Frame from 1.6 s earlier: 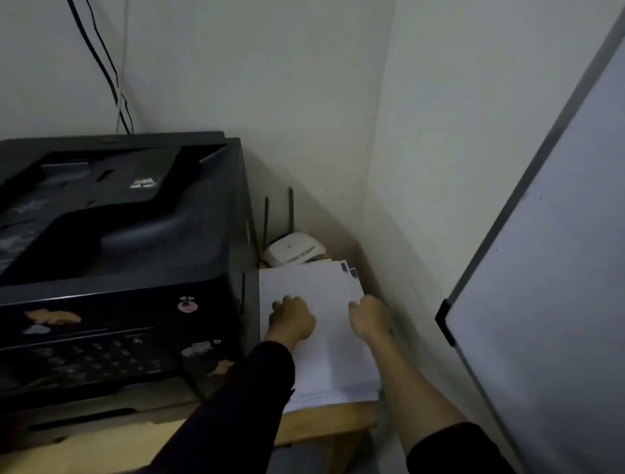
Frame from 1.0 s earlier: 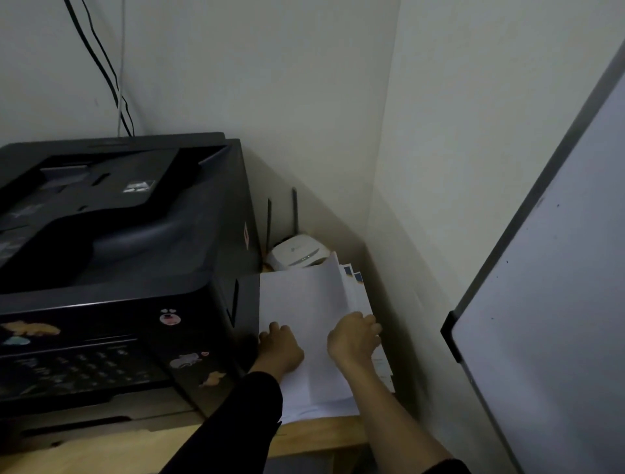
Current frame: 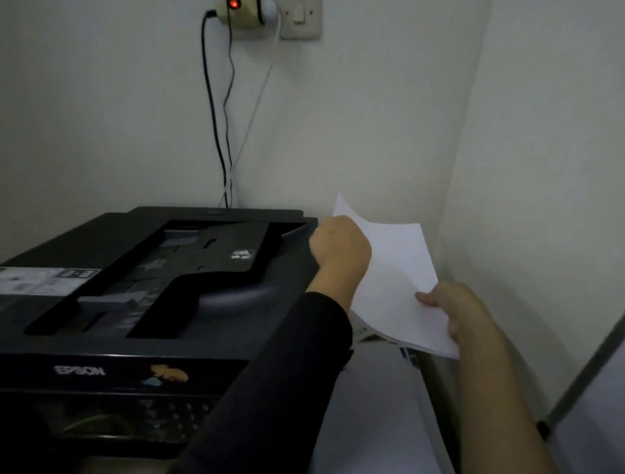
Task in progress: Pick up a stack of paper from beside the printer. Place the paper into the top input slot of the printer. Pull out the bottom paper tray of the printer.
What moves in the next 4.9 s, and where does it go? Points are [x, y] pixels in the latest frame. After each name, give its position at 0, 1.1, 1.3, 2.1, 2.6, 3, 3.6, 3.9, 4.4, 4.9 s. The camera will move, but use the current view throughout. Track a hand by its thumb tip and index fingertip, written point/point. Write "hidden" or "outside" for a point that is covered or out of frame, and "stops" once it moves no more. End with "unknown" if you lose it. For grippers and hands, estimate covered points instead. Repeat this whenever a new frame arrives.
stack of white paper: [391, 279] [94, 158] [102, 159] [78, 184] [81, 250] [76, 253] stops
black paper tray with blue guides: [156, 464] [156, 464] [156, 464] [156, 464] [156, 464] [156, 464] [156, 464] [156, 464] [146, 466] outside
left hand: [342, 236]/[338, 234] [58, 192]/[48, 177] [58, 204]/[57, 187] [34, 197]/[27, 182] [34, 250]/[41, 246] [38, 232]/[28, 202] [95, 467]/[94, 465] [108, 455]/outside [104, 450]/[143, 460] outside
right hand: [415, 297]/[424, 298] [141, 201]/[155, 181] [143, 199]/[158, 182] [134, 202]/[118, 199] [136, 252]/[119, 247] [89, 230]/[121, 220] [129, 445]/[164, 436] [161, 464]/[169, 473] [159, 457]/[167, 453] outside

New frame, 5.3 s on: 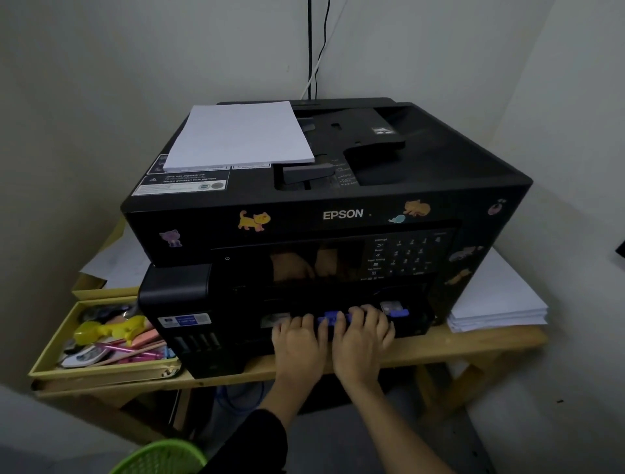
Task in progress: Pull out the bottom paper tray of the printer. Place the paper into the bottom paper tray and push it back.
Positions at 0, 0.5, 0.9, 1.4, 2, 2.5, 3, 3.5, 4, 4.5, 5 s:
stack of white paper: [240, 134] [240, 134] [240, 134] [240, 134] [240, 134] [240, 127] [240, 116] [264, 86] [227, 37] [231, 25] [337, 145]
black paper tray with blue guides: [337, 324] [343, 344] [352, 394] [358, 418] [355, 425] stops
left hand: [324, 326]/[318, 341] [341, 365]/[321, 367] [353, 460]/[333, 456] outside [322, 270]/[302, 255] [231, 144]/[219, 160] [229, 142]/[212, 141] [221, 96]/[204, 103] [186, 100]/[160, 79] [183, 100]/[170, 82] [248, 198]/[253, 152]
right hand: [342, 315]/[351, 317] [356, 358]/[364, 363] [381, 461]/[391, 460] outside [359, 281]/[368, 263] [305, 126]/[304, 131] [299, 119]/[292, 124] [326, 99]/[324, 99] [289, 106]/[290, 86] [299, 87]/[303, 70] [429, 192]/[414, 190]

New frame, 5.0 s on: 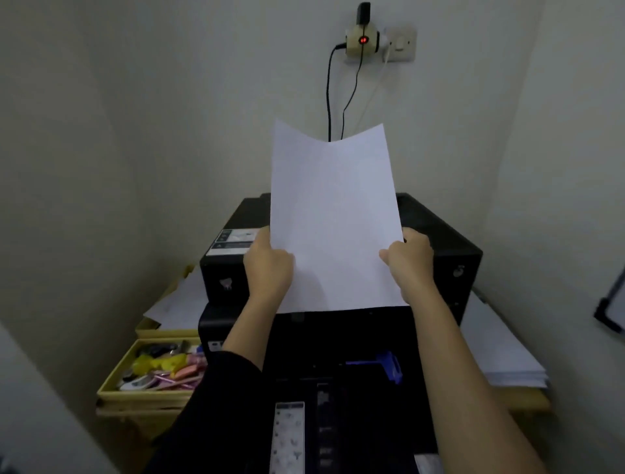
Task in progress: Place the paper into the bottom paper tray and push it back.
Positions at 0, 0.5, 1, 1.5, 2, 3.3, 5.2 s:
stack of white paper: [335, 225] [365, 417] [355, 446] [355, 437] [350, 418] [344, 412] [335, 355]
black paper tray with blue guides: [347, 420] [347, 420] [347, 420] [347, 420] [347, 420] [347, 420] [344, 363]
left hand: [278, 255]/[283, 229] [315, 468]/[310, 422] outside/[281, 430] [299, 469]/[283, 427] [301, 440]/[290, 411] outside/[342, 434] [314, 338]/[296, 377]
right hand: [393, 255]/[384, 253] [437, 469]/[424, 437] [421, 465]/[423, 473] [415, 466]/[417, 460] [408, 424]/[406, 423] outside/[362, 430] [383, 341]/[388, 358]

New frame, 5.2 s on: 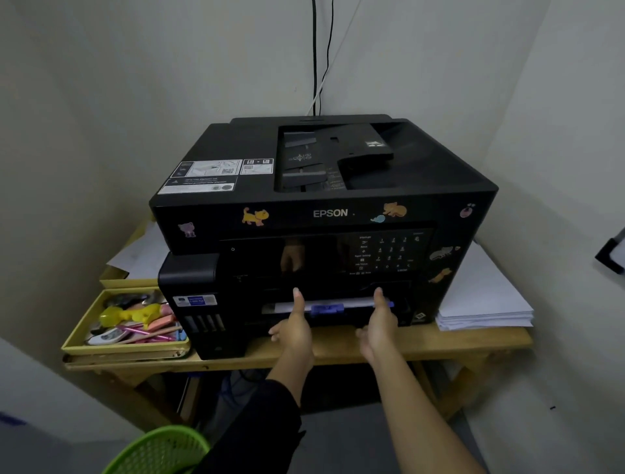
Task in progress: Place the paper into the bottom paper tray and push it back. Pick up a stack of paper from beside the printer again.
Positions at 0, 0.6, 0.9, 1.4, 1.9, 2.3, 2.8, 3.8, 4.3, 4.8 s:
stack of white paper: hidden hidden hidden hidden [475, 265] [464, 268] [461, 265] [488, 212] [484, 125] [327, 111]
black paper tray with blue guides: [332, 315] [335, 300] [334, 300] [327, 303] stops
left hand: [299, 289]/[281, 327] [293, 278]/[278, 315] [303, 279]/[269, 313] [383, 312]/[363, 310] [487, 290]/[472, 287] [469, 300]/[445, 291] [466, 298]/[443, 291] [469, 235]/[438, 229] [463, 121]/[428, 124] [289, 94]/[274, 102]
right hand: [375, 291]/[378, 306] [370, 275]/[365, 284] [369, 275]/[365, 285] [419, 301]/[415, 310] [512, 288]/[519, 290] [501, 287]/[503, 297] [494, 276]/[508, 274] [541, 225]/[536, 231] [539, 143]/[539, 152] [378, 108]/[377, 111]

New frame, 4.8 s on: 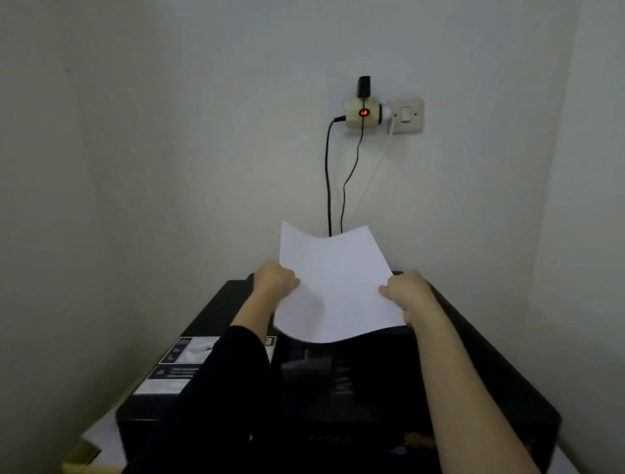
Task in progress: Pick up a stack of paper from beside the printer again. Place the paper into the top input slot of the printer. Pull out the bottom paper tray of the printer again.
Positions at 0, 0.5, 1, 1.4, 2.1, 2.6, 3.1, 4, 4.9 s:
stack of white paper: [335, 285] [252, 238] [255, 238] [253, 237] [240, 313] [246, 328] stops
left hand: [295, 273]/[281, 277] [213, 266]/[199, 255] [210, 270]/[204, 273] [204, 293]/[202, 288] [183, 309]/[180, 318] [194, 326]/[178, 309] [294, 421]/[260, 370] outside outside
right hand: [387, 289]/[388, 288] [276, 281]/[284, 269] [283, 280]/[290, 272] [287, 285]/[289, 281] [282, 313]/[280, 319] [287, 328]/[303, 317] [351, 404]/[372, 377] outside outside

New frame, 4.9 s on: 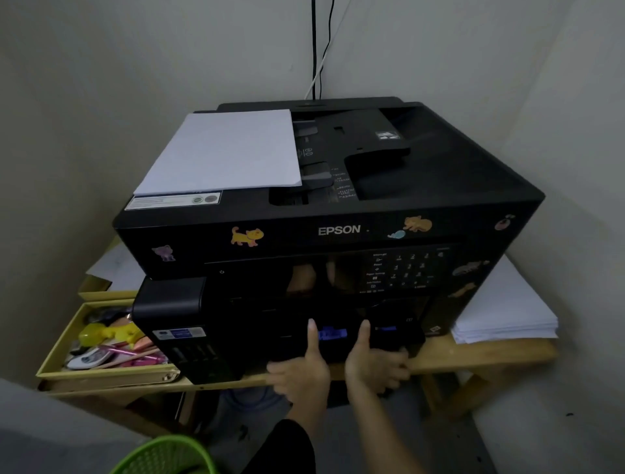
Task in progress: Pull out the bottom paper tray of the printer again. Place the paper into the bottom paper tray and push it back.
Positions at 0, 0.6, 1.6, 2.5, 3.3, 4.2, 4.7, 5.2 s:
stack of white paper: [229, 150] [229, 150] [229, 150] [229, 150] [229, 150] [233, 147] [245, 126] [237, 52]
black paper tray with blue guides: [332, 342] [333, 344] [346, 410] outside outside hidden hidden hidden
left hand: [318, 322]/[279, 361] [331, 347]/[300, 329] [340, 434]/[306, 428] outside [317, 372]/[272, 357] [219, 158]/[206, 156] [199, 119]/[181, 135] [173, 52]/[158, 64]
right hand: [363, 322]/[399, 348] [344, 338]/[360, 324] [366, 431]/[376, 416] outside [365, 356]/[378, 339] [284, 141]/[291, 144] [294, 128]/[300, 131] [298, 77]/[291, 72]

